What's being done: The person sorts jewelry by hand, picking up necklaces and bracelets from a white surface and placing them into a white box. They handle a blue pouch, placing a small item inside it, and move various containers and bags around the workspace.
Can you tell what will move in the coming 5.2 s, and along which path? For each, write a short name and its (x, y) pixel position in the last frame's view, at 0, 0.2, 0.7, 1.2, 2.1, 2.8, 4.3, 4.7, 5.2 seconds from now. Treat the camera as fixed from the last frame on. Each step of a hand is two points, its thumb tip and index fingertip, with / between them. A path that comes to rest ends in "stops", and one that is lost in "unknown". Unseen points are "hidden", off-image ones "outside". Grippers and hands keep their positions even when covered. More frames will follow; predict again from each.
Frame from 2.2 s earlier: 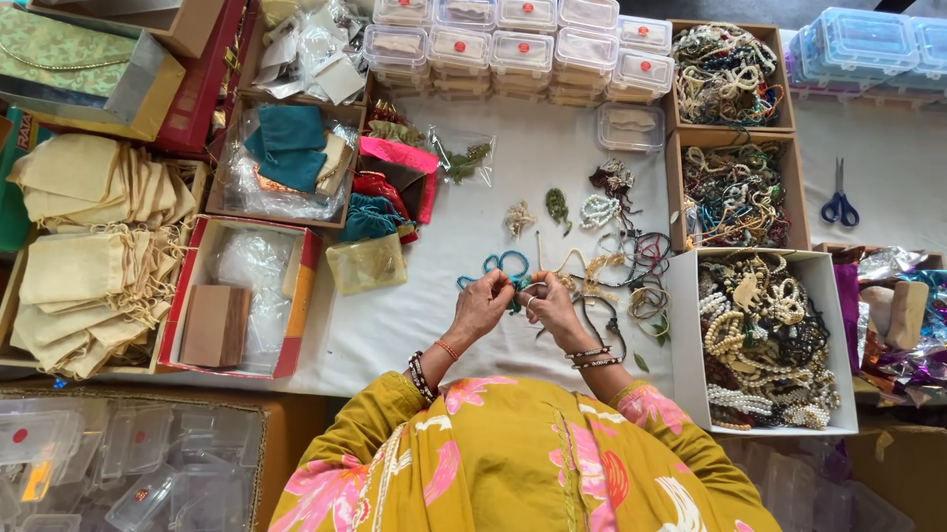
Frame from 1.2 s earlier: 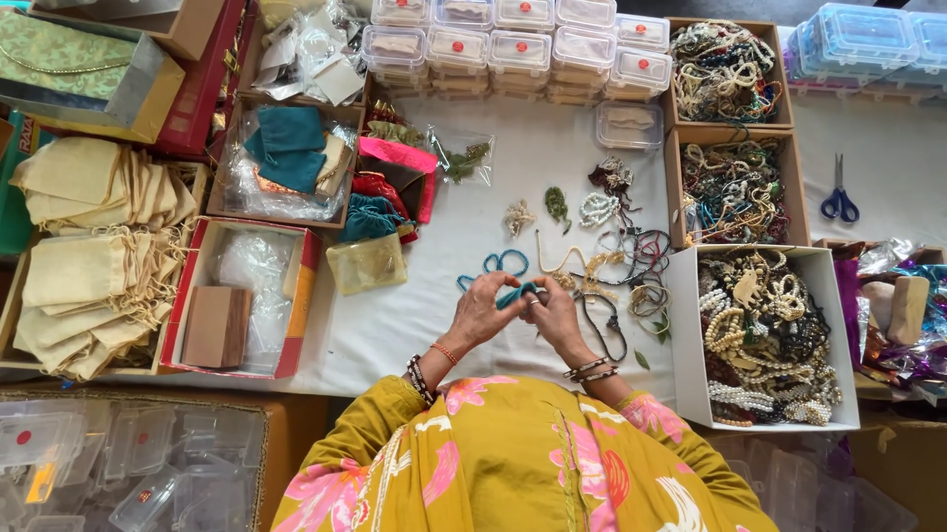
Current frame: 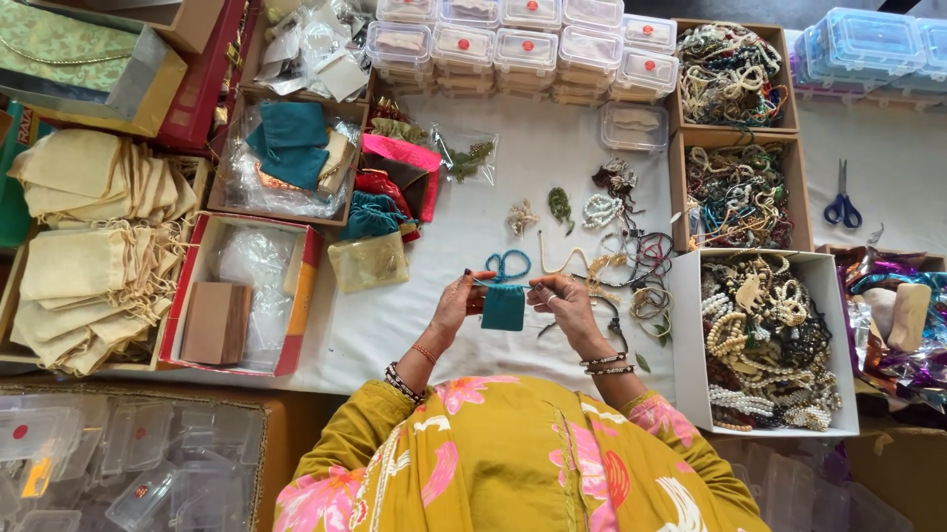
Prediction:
small teal drawstring pouch: (503, 307) (515, 317) (516, 315) (501, 316) (492, 312) (485, 306) (466, 299) (428, 297) (373, 301)
left hand: (471, 270)/(495, 276) (506, 308)/(511, 295) (524, 343)/(512, 292) (501, 311)/(500, 303) (480, 304)/(488, 297) (356, 306)/(355, 298) (397, 297)/(388, 272) (423, 296)/(416, 287) (366, 296)/(349, 278)
right hand: (538, 286)/(531, 283) (531, 289)/(524, 289) (541, 288)/(535, 286) (512, 310)/(509, 296) (516, 322)/(498, 299) (494, 304)/(490, 298) (480, 294)/(471, 293) (510, 297)/(504, 291) (532, 280)/(531, 275)

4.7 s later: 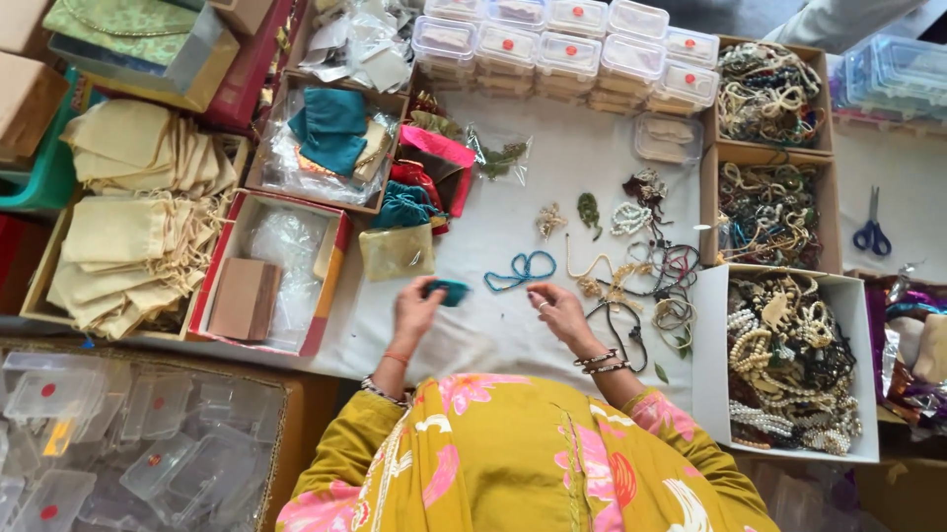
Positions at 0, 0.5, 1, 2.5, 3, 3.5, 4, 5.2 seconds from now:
small teal drawstring pouch: (447, 291) (394, 291) stops
teal cloth pouch: (334, 112) (334, 112) (334, 112) (334, 112) (338, 119) (555, 282) (549, 297) (553, 306)
left hand: (443, 290)/(437, 280) (389, 285)/(374, 266) (294, 260)/(287, 254) (346, 188)/(344, 177) (363, 178)/(350, 167) (534, 306)/(535, 290) (546, 310)/(538, 303) (544, 306)/(547, 297)
right hand: (530, 297)/(525, 291) (553, 281)/(553, 277) (547, 300)/(543, 303) (548, 303)/(545, 305) (552, 306)/(549, 307) (551, 290)/(543, 288) (547, 319)/(542, 318) (553, 318)/(549, 320)

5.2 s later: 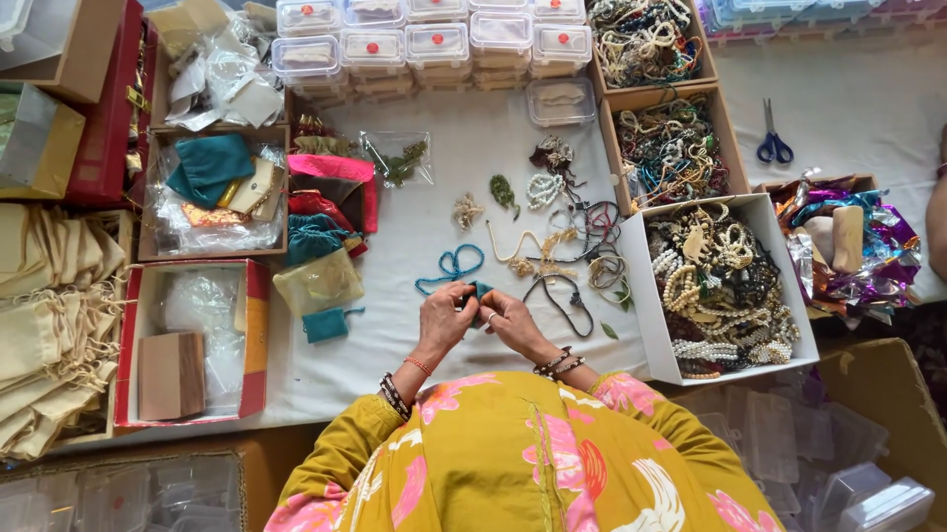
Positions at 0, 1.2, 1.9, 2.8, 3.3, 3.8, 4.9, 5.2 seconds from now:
teal cloth pouch: (473, 296) (448, 249) (478, 262) (493, 268) (471, 287) (477, 293) (479, 296) (485, 289)
gold bead necklace with tag: (558, 241) (552, 247) (492, 285) (489, 308) (482, 298) (485, 287) hidden hidden
left hand: (469, 296)/(470, 287) (464, 275)/(448, 245) (472, 273)/(476, 255) (484, 276)/(485, 264) (475, 291)/(469, 265) (481, 299)/(479, 270) (465, 280)/(481, 265) (472, 281)/(476, 278)
right hand: (482, 306)/(480, 308) (563, 246)/(560, 245) (499, 290)/(496, 291) (503, 286)/(484, 294) (488, 286)/(475, 275) (488, 294)/(483, 267) (490, 293)/(483, 281) (503, 274)/(493, 277)

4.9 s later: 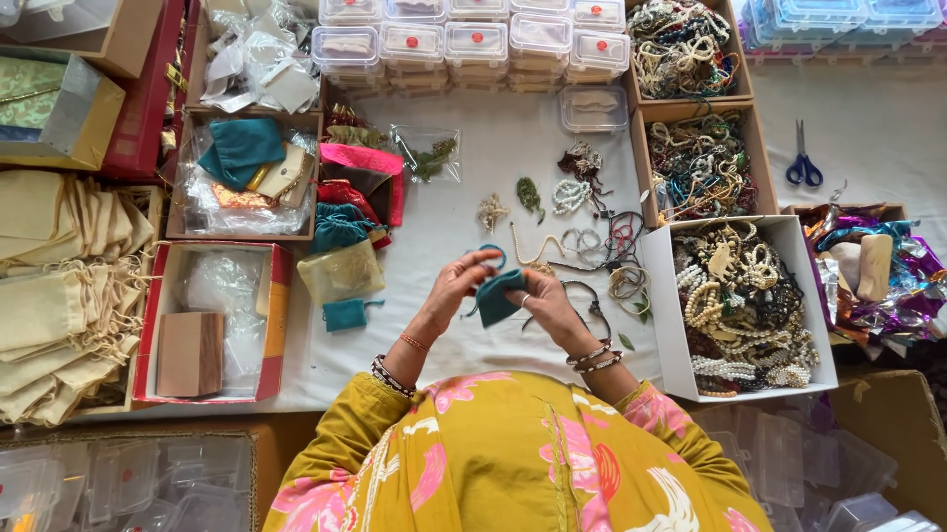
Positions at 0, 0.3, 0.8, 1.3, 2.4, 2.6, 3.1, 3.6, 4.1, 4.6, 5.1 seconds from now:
teal cloth pouch: (499, 296) (503, 288) (502, 280) (505, 291) (332, 299) (338, 297) stops
teal cloth pouch: (244, 148) (244, 148) (244, 148) (244, 148) (244, 148) (244, 148) (244, 148) (244, 148) (244, 148) (243, 151) (426, 169)
left hand: (484, 278)/(501, 264) (490, 279)/(495, 276) (494, 283)/(499, 276) (474, 295)/(490, 280) (332, 300)/(296, 289) (337, 296)/(305, 278) (429, 289)/(422, 272) (296, 265)/(291, 256) (263, 184)/(253, 173) (262, 154)/(267, 155) (429, 215)/(429, 192)
right hand: (509, 293)/(502, 280) (522, 274)/(512, 276) (518, 282)/(512, 273) (526, 284)/(521, 279) (513, 290)/(505, 289) (540, 282)/(534, 278) (582, 255)/(587, 241) (579, 255)/(585, 247) (587, 258)/(586, 246) (589, 271)/(588, 253) (578, 264)/(583, 247)

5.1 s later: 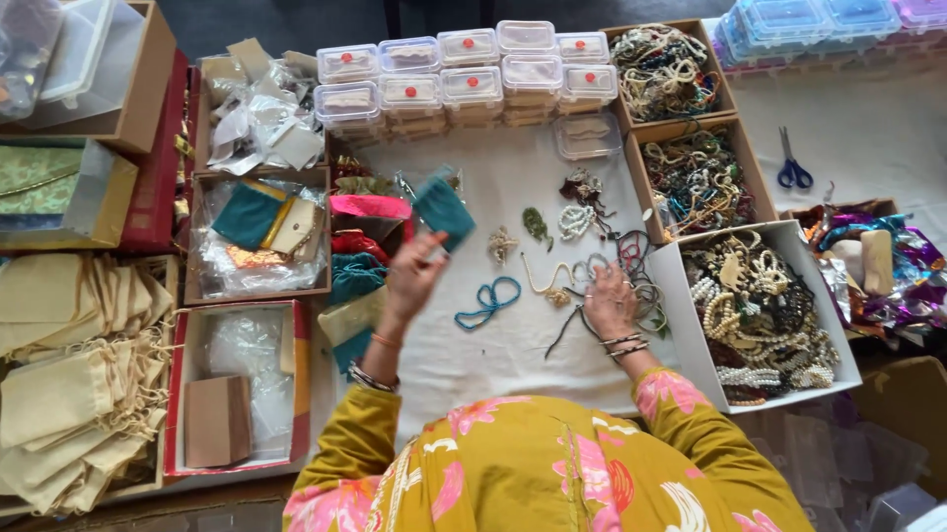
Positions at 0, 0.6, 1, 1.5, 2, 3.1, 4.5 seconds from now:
teal cloth pouch: (442, 213) (534, 303) (529, 319) (538, 325) (515, 329) (517, 318) (523, 319)
grey bead necklace: (589, 269) (589, 269) (589, 269) (589, 269) (596, 267) (516, 321) (512, 338)
left hand: (444, 254)/(442, 233) (527, 341)/(528, 330) (524, 321)/(521, 328) (517, 318)/(509, 315) (501, 324)/(501, 311) (498, 304)/(513, 300) (496, 316)/(508, 317)
right hand: (591, 287)/(594, 269) (537, 323)/(531, 318) (533, 333)/(533, 324) (538, 330)/(537, 327) (587, 278)/(584, 277) (526, 318)/(523, 321) (516, 337)/(510, 325)

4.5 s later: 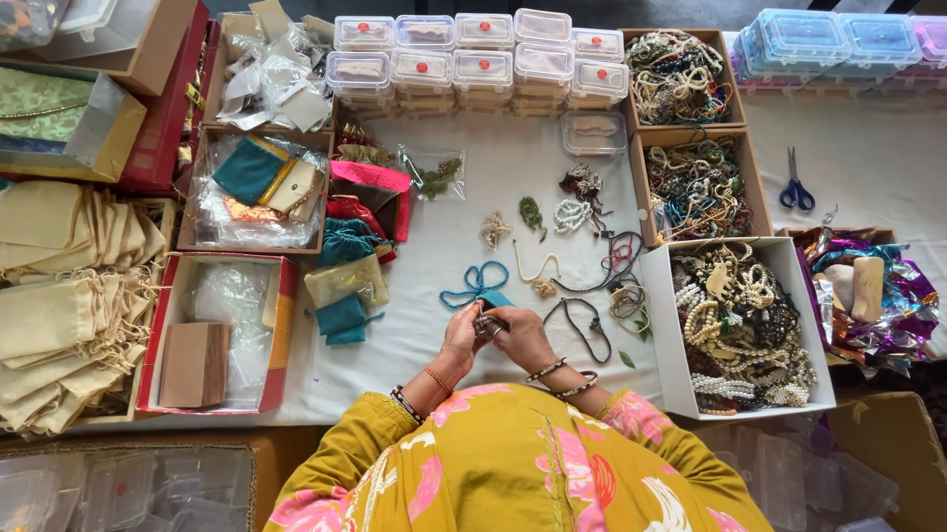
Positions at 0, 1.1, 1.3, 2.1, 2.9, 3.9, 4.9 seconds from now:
grey bead necklace: (485, 325) (490, 326) (498, 330) (494, 337) (494, 322) (519, 329) (506, 325)
left hand: (474, 303)/(487, 305) (483, 321)/(484, 303) (491, 325)/(492, 306) (471, 313)/(469, 298) (490, 312)/(503, 319) (499, 318)/(502, 310) (501, 320)/(491, 302)
right hand: (489, 323)/(485, 311) (493, 323)/(491, 313) (500, 321)/(504, 311) (495, 344)/(490, 323) (509, 324)/(493, 302) (513, 319)/(523, 315) (511, 312)/(508, 308)

